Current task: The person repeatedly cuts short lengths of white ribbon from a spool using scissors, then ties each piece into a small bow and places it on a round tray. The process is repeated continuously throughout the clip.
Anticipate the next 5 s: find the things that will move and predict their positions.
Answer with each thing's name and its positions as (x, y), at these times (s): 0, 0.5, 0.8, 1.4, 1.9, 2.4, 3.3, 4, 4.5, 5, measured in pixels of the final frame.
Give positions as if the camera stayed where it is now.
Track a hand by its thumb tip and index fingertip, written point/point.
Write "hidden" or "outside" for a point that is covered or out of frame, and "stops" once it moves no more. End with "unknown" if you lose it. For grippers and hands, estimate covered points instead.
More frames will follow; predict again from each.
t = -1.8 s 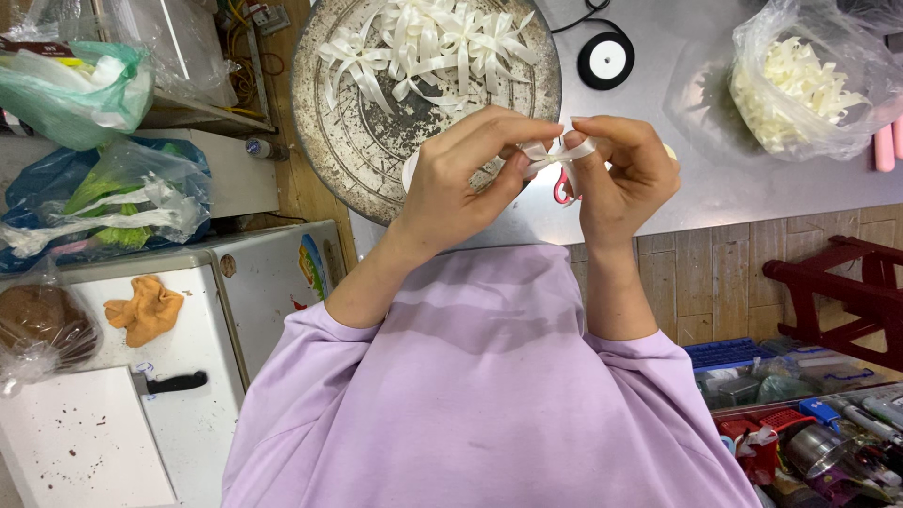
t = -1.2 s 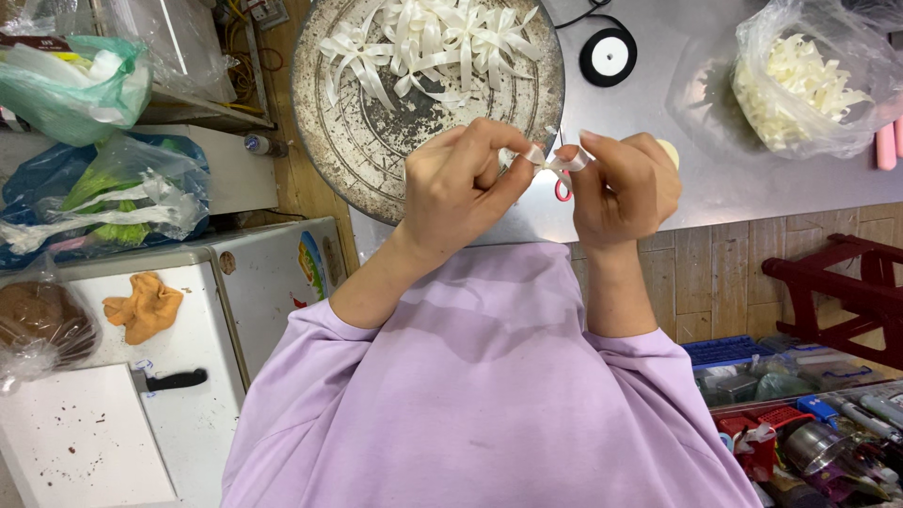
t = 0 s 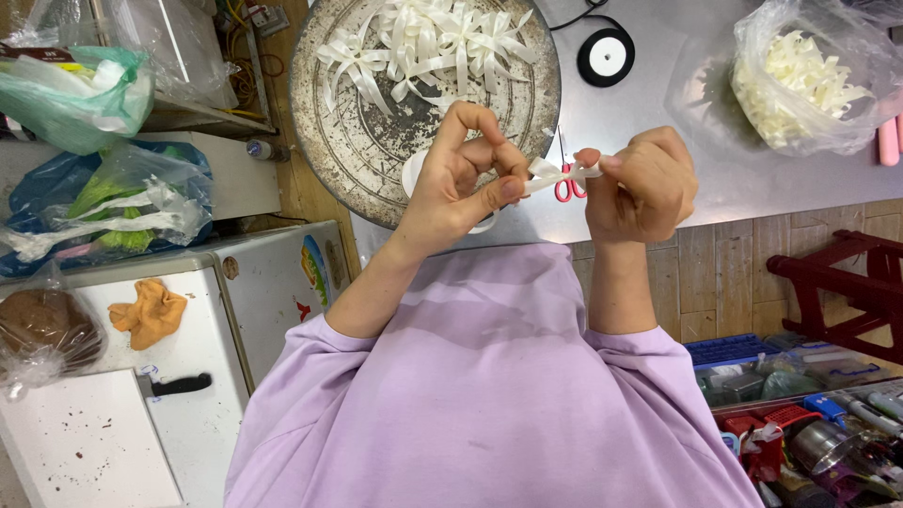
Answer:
white ribbon bow: (556, 175) (544, 157) (547, 162) (548, 162) (543, 166) (536, 168) (546, 169) (539, 160) (545, 173) (550, 164)
left hand: (523, 183)/(499, 136) (518, 151)/(521, 136) (522, 154)/(508, 143) (516, 150)/(489, 153) (516, 156)/(493, 129) (510, 159)/(490, 148) (523, 163)/(518, 151) (515, 159)/(496, 157) (522, 162)/(496, 121) (531, 159)/(506, 117)
right hand: (575, 149)/(615, 157) (564, 138)/(580, 139) (573, 144)/(601, 147) (580, 146)/(622, 166) (562, 149)/(606, 154) (543, 175)/(583, 137) (564, 153)/(575, 139) (564, 155)/(610, 169) (552, 179)/(596, 134) (557, 172)/(557, 164)

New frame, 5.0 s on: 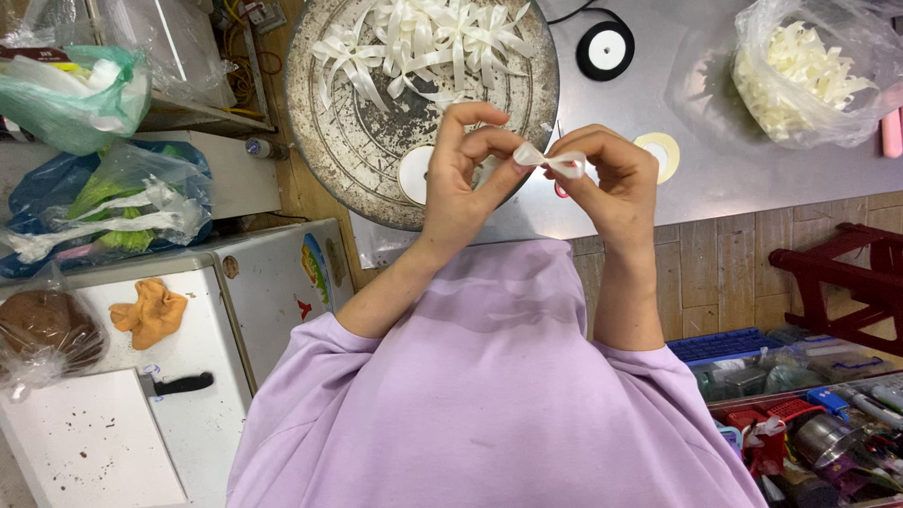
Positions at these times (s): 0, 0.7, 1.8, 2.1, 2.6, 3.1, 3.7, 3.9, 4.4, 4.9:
white ribbon bow: (546, 161) (544, 153) (531, 160) (546, 128) (536, 136) (532, 141) (536, 144) (532, 149) stops
left hand: (527, 156)/(501, 114) (513, 147)/(513, 138) (526, 164)/(509, 112) (554, 161)/(536, 139) (527, 149)/(526, 153) (513, 145)/(494, 112) (511, 153)/(512, 103) (505, 146)/(513, 125) (500, 140)/(487, 121) (519, 156)/(501, 115)
right hand: (554, 168)/(554, 161) (562, 140)/(575, 134) (542, 174)/(543, 166) (555, 140)/(558, 147) (537, 153)/(545, 152) (534, 159)/(548, 145) (556, 146)/(565, 113) (556, 150)/(554, 125) (552, 145)/(558, 122) (544, 152)/(548, 145)

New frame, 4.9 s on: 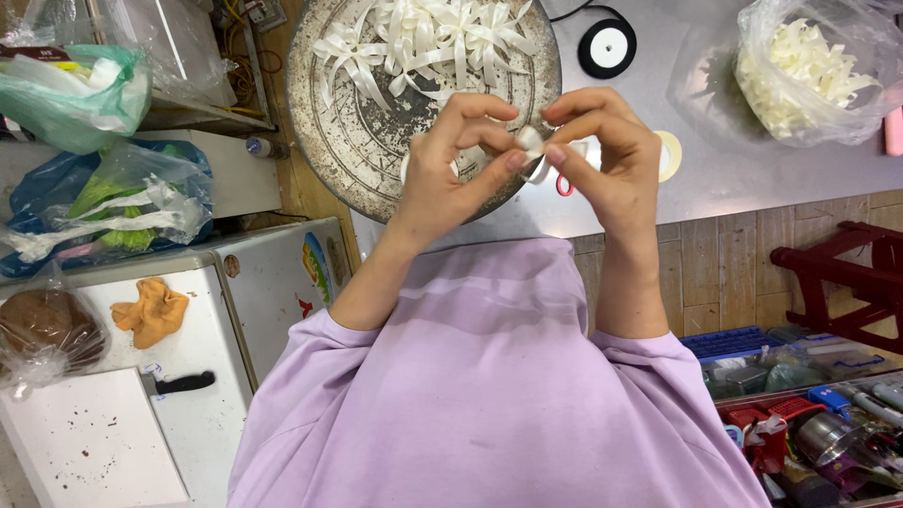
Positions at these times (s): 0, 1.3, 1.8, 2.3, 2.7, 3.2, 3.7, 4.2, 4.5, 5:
white ribbon bow: (535, 150) (502, 112) (495, 104) (503, 106) (504, 106) (513, 124) (486, 100) (498, 103) (520, 130) (522, 141)
red-handled scissors: (564, 179) (571, 164) (609, 165) (536, 214) (528, 209) (524, 211) (558, 203) (568, 178) (553, 195) (553, 195)
left hand: (522, 155)/(503, 114) (496, 155)/(479, 145) (489, 149)/(495, 118) (495, 172)/(508, 114) (492, 178)/(507, 113) (495, 198)/(512, 131) (486, 172)/(488, 106) (495, 163)/(487, 150) (507, 181)/(507, 169) (505, 141)/(472, 118)
right hand: (547, 151)/(551, 144) (562, 186)/(589, 174) (599, 184)/(611, 163) (535, 255)/(522, 205) (524, 252)/(521, 207) (520, 258)/(519, 214) (543, 237)/(550, 186) (568, 204)/(591, 162) (570, 156)/(560, 150) (529, 160)/(526, 149)

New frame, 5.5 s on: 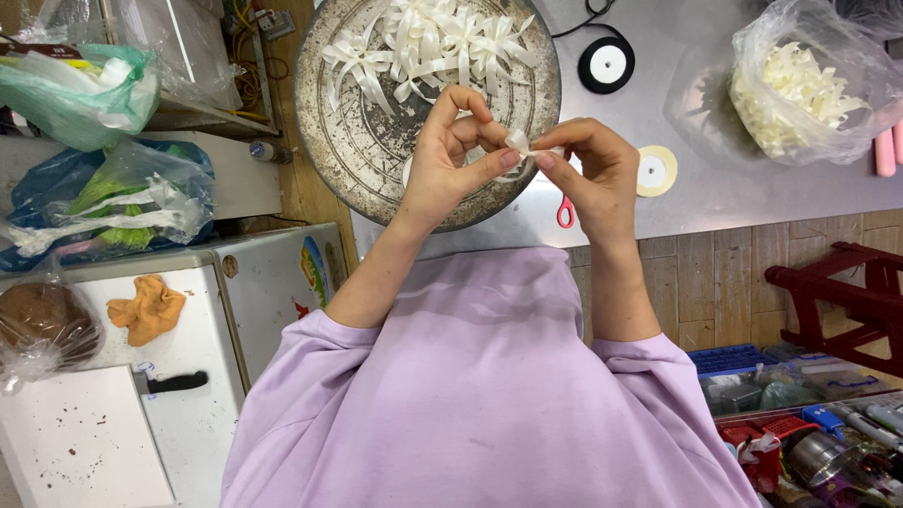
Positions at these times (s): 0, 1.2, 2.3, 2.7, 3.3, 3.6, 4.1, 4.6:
white ribbon bow: (522, 148) (524, 135) (408, 43) hidden hidden hidden hidden hidden
white ribbon bow: hidden hidden hidden hidden (463, 193) (493, 187) (544, 179) (556, 186)
left hand: (512, 155)/(483, 120) (498, 134)/(503, 106) (421, 37)/(412, 34) (427, 179)/(422, 162) (431, 200)/(415, 195) (455, 175)/(437, 175) (497, 172)/(480, 177) (508, 210)/(514, 203)
right hand: (540, 160)/(545, 142) (540, 141)/(544, 115) (540, 152)/(542, 128) (501, 184)/(488, 170) (496, 198)/(507, 182) (541, 193)/(537, 184) (611, 178)/(592, 192) (637, 164)/(607, 172)

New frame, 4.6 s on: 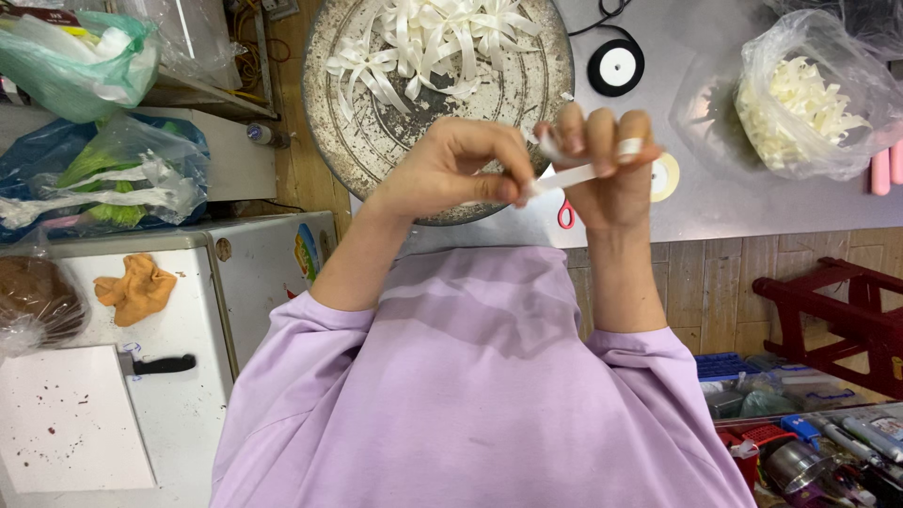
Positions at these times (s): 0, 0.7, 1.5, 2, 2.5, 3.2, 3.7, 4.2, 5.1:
white ribbon bow: (567, 176) (527, 123) (561, 189) (538, 144) (548, 151) (553, 166) (545, 161) (543, 167) (536, 139)
left hand: (518, 197)/(524, 191) (483, 149)/(489, 145) (486, 198)/(484, 196) (518, 155)/(528, 143) (538, 168)/(544, 141) (546, 188)/(551, 157) (537, 186)/(553, 149) (533, 156)/(527, 118) (510, 119)/(507, 120)
right hand: (650, 159)/(619, 165) (588, 169)/(570, 180) (643, 190)/(620, 198) (554, 168)/(552, 153) (558, 143)/(547, 136) (556, 144)/(553, 141) (551, 172)/(539, 153) (579, 160)/(555, 160) (569, 156)/(587, 152)

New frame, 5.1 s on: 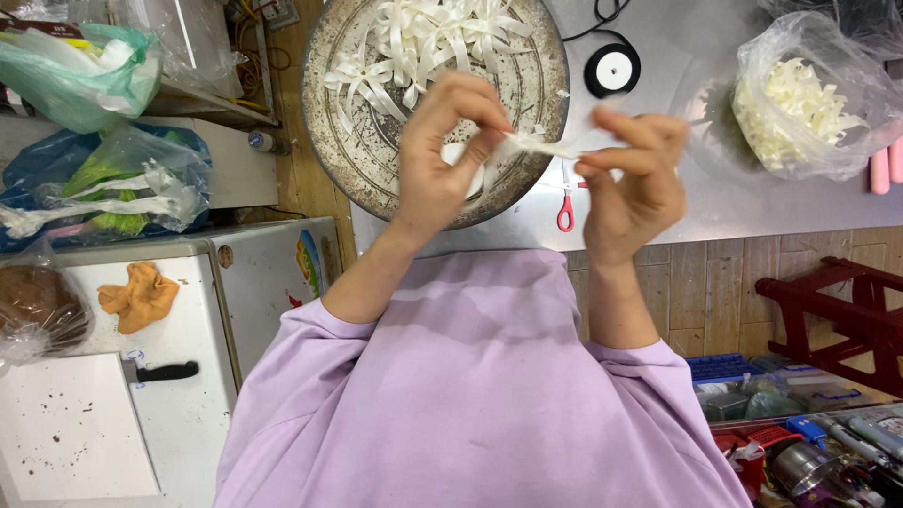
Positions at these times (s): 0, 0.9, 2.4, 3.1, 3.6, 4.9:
white ribbon bow: (533, 144) (545, 147) (580, 145) (573, 167) (560, 170) (563, 165)
left hand: (507, 125)/(504, 126) (538, 160)/(506, 105) (538, 171)/(535, 106) (550, 160)/(567, 142) (545, 157)/(557, 144) (534, 151)/(527, 140)
right hand: (566, 160)/(585, 157) (544, 209)/(568, 136) (577, 150)/(583, 151) (572, 175)/(576, 168) (543, 173)/(566, 175) (611, 150)/(629, 144)

